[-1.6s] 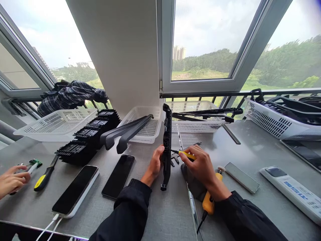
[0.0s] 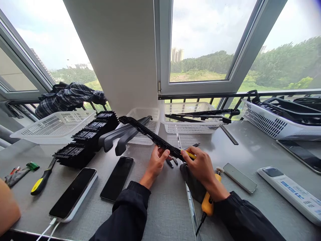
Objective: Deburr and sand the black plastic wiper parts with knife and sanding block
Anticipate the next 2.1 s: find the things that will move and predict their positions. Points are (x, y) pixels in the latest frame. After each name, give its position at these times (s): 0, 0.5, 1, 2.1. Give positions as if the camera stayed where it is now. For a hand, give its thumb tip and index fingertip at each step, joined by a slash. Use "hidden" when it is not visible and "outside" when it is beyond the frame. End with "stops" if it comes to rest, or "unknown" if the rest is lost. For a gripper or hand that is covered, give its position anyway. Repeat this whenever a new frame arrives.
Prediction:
long black plastic wiper part: (156, 140) (161, 141) (166, 147) (168, 148)
left hand: (171, 149)/(167, 145) (169, 150)/(168, 147) (166, 153)/(170, 151) (174, 154)/(171, 152)
right hand: (182, 150)/(185, 157) (181, 151)/(184, 158) (179, 153)/(183, 160) (176, 155)/(183, 163)

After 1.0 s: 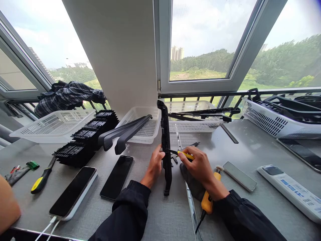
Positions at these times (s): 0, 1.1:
left hand: (166, 152)/(169, 151) (174, 153)/(171, 152)

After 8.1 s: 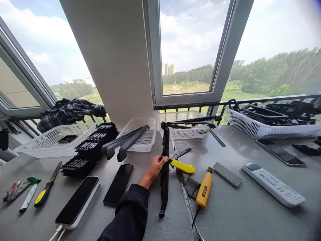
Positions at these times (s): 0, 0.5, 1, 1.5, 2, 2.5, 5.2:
long black plastic wiper part: (165, 165) (166, 164) (166, 166) (166, 165) (169, 158) (171, 163) hidden
yellow utility knife: (182, 166) (182, 166) (182, 167) (184, 153) (184, 153) (185, 153) (189, 150)
left hand: (170, 157)/(168, 161) (170, 157)/(167, 162) (170, 157)/(169, 162) (170, 157)/(169, 156) (166, 141)/(168, 151) (167, 142)/(165, 152) unknown

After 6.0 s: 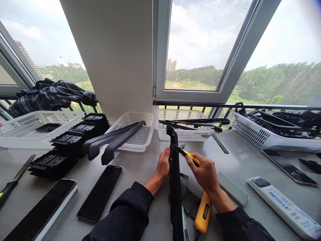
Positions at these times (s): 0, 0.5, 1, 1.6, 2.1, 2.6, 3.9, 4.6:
long black plastic wiper part: (175, 182) (174, 182) (178, 188) (173, 193) (168, 196) hidden (175, 199) (180, 198)
left hand: (169, 144)/(174, 155) (168, 144)/(172, 156) (170, 150)/(174, 153) unknown
right hand: (186, 156)/(185, 158) (184, 158)/(184, 161) (188, 155)/(187, 158) (186, 158)/(187, 161) (186, 158)/(188, 164) (186, 157)/(186, 160) (186, 155)/(185, 158) (187, 156)/(187, 161)

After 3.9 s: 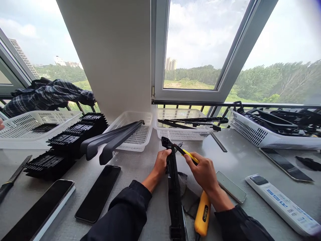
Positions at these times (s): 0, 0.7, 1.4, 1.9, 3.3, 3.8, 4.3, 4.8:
long black plastic wiper part: (175, 198) (179, 198) (169, 200) hidden (171, 203) (166, 204) stops
left hand: (172, 148)/(169, 158) (171, 147)/(174, 153) (175, 151)/(176, 155) unknown
right hand: (184, 154)/(184, 157) (185, 155)/(186, 160) (187, 154)/(189, 161) (189, 154)/(192, 160) (187, 157)/(193, 165) (189, 153)/(188, 154) stops

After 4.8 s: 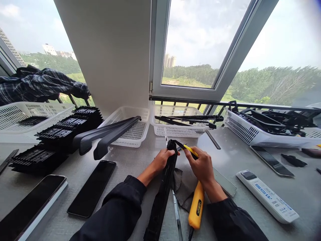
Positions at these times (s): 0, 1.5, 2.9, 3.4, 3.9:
left hand: (176, 150)/(180, 156) (175, 151)/(178, 156) (168, 143)/(174, 149) (166, 141)/(174, 146) (167, 141)/(174, 146)
right hand: (185, 149)/(185, 152) (188, 147)/(188, 155) (185, 149)/(187, 159) (182, 150)/(186, 160) (186, 147)/(186, 155)

